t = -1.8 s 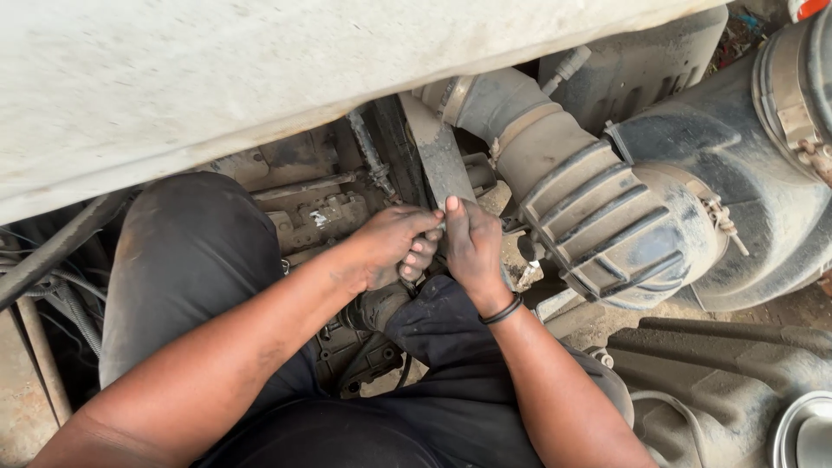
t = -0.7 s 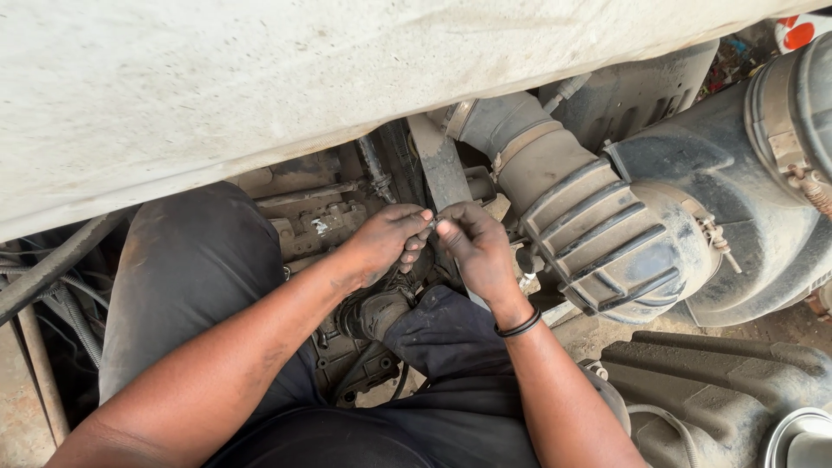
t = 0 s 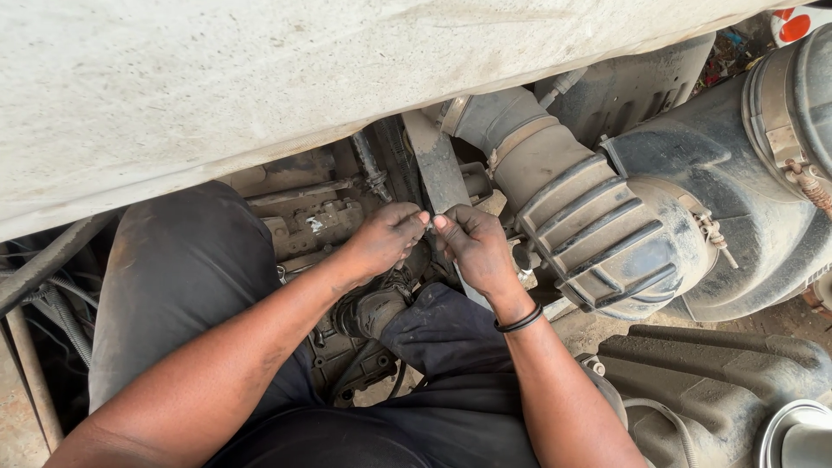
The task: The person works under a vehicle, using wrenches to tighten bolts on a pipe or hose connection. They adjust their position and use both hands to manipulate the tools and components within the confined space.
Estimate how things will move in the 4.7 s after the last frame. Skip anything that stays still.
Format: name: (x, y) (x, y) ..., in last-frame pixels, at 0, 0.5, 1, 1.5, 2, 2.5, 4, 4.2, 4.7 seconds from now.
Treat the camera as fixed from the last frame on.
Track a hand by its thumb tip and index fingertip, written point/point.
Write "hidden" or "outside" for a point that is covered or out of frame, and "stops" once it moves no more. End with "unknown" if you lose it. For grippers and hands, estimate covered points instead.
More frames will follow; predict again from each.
small metal bolt: (428, 225) (428, 220) (428, 220) (427, 221) (429, 223) (426, 226) (414, 226) (392, 174) hidden
left hand: (428, 213)/(417, 237) (428, 212)/(416, 234) (425, 209)/(417, 233) (426, 209)/(418, 234) (428, 213)/(417, 234) (425, 216)/(414, 237) (407, 222)/(406, 225) (383, 171)/(392, 166) (386, 167)/(388, 161)
right hand: (433, 219)/(438, 235) (432, 224)/(433, 220) (433, 226)/(430, 217) (434, 226)/(429, 214) (442, 214)/(434, 223) (437, 230)/(429, 218) (431, 229)/(431, 214) (466, 217)/(470, 209) (467, 237)/(470, 231)

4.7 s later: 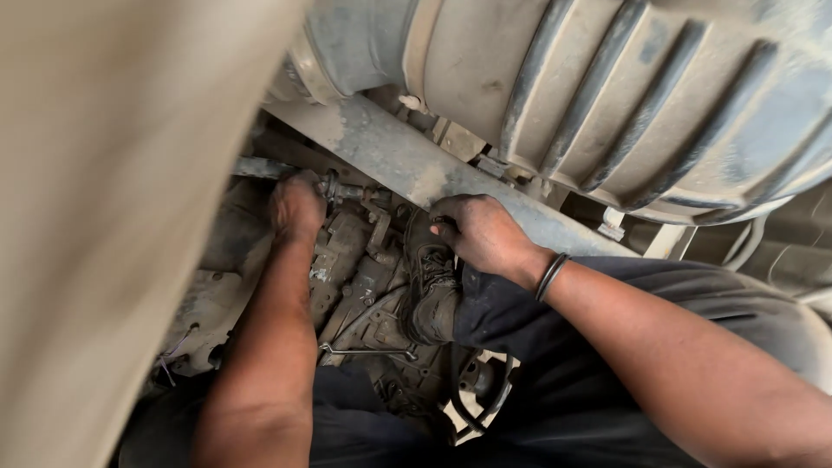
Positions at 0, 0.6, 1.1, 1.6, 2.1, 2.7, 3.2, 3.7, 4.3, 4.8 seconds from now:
long grey metal linkage rod with flanged end: (256, 168) (256, 168) (256, 168) (158, 158) (152, 157) (152, 146) (137, 146) (126, 133) (102, 136) (108, 144)
left hand: (315, 192)/(314, 183) (313, 185)/(317, 174) (318, 180)/(318, 176) (327, 207)/(311, 158) (337, 202)/(312, 166) (324, 190)/(311, 146) (341, 198)/(319, 151) (333, 198)/(320, 149) (335, 203)/(324, 155) (350, 197)/(325, 155)
right hand: (432, 231)/(431, 216) (423, 241)/(428, 234) (422, 240)/(427, 233) (426, 240)/(428, 234) (431, 238)/(435, 234) (430, 243)/(428, 237) (448, 253)/(429, 241) (427, 248)/(425, 245) (417, 254)/(410, 254) (424, 265)/(426, 270)

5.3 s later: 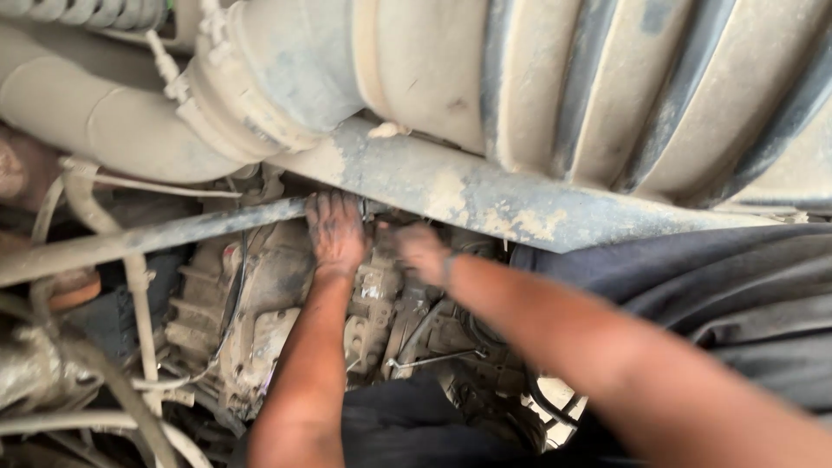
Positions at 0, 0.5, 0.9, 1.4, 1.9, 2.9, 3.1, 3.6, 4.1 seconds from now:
long grey metal linkage rod with flanged end: (169, 234) (145, 245) (129, 254) (125, 262) (124, 258) (116, 269) (118, 265) (117, 266) (110, 267)
left hand: (369, 235)/(346, 194) (344, 229)/(336, 201) (336, 227)/(332, 206) (334, 224)/(335, 215) (332, 219)/(331, 210) (334, 230)/(331, 217) (331, 235)/(328, 215) (322, 228)/(322, 222) (322, 231)/(324, 228)
right hand: (380, 236)/(377, 244) (372, 219)/(367, 219) (378, 214)/(367, 214) (380, 220)/(367, 223) (381, 218)/(369, 221) (376, 209)/(364, 210) (375, 207)/(362, 211) (375, 215)/(363, 217) (378, 215)/(367, 216)

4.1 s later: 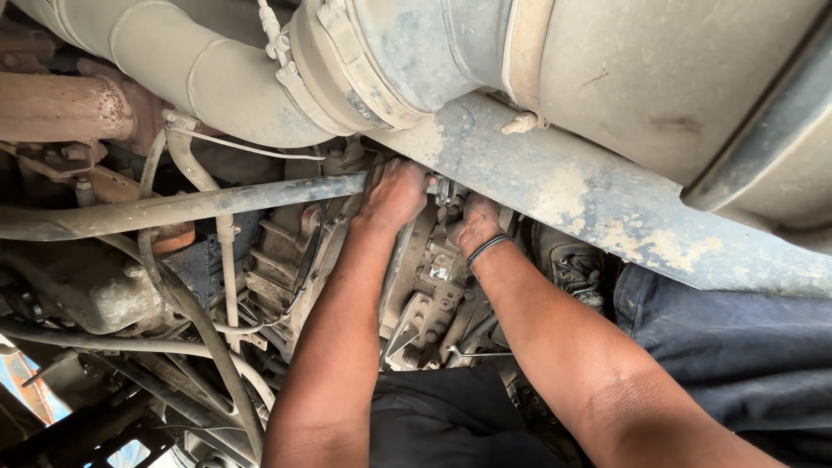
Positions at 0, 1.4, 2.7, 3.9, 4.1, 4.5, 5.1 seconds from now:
long grey metal linkage rod with flanged end: (214, 203) (237, 197) (230, 192) (237, 194) (236, 200) (232, 193) (248, 185)
left hand: (412, 191)/(414, 187) (428, 184)/(431, 164) (430, 181)/(424, 189) (438, 169)/(428, 174) (439, 168)/(429, 162) (412, 165)/(411, 163) (419, 174)/(408, 167)

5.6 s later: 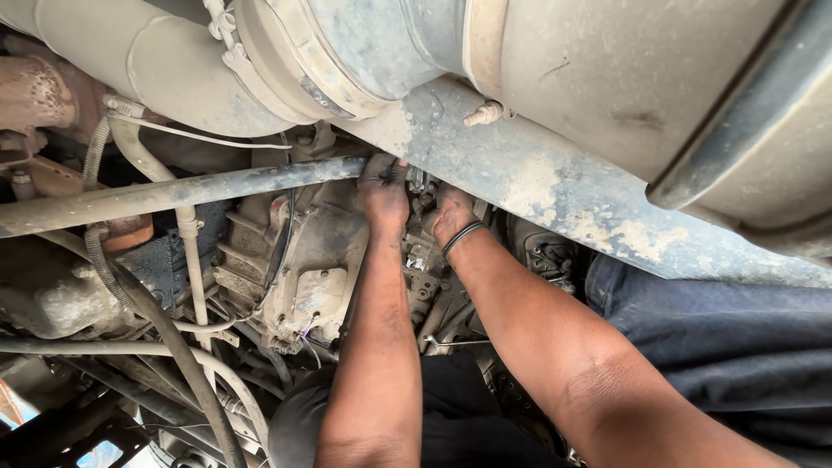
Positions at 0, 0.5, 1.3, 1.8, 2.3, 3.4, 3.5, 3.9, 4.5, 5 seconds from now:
long grey metal linkage rod with flanged end: (195, 189) (194, 194) (183, 197) (187, 181) (200, 185) (241, 165) (245, 164) (240, 166) (244, 163) (251, 164)
left hand: (403, 162)/(398, 162) (405, 164)/(397, 159) (391, 182)/(391, 160) (399, 172)/(396, 161) (411, 177)/(409, 161) (433, 191)/(411, 154) (435, 192)/(409, 154) (436, 191)/(403, 148) (439, 194)/(416, 153) (445, 194)/(417, 154)
right hand: (449, 171)/(439, 174) (446, 166)/(433, 170) (443, 166)/(426, 175) (442, 175)/(428, 179) (448, 168)/(428, 170) (456, 171)/(444, 184) (458, 170)/(446, 181) (475, 168)/(455, 180) (465, 151)/(448, 157) (454, 154)/(445, 157)

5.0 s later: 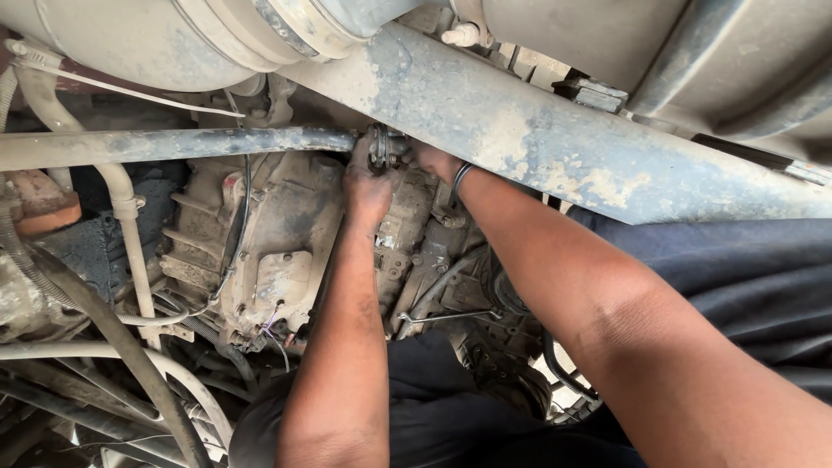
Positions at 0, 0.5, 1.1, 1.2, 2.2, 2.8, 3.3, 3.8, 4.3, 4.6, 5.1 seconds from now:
right hand: (408, 132)/(399, 136) (411, 147)/(408, 140) (395, 137)/(406, 134) (399, 142)/(405, 143) (415, 156)/(406, 145) (421, 139)/(411, 143) (413, 141)/(404, 136) (416, 137)/(412, 137) (416, 142)/(401, 138) (403, 136)/(400, 141) (412, 135)/(407, 129)

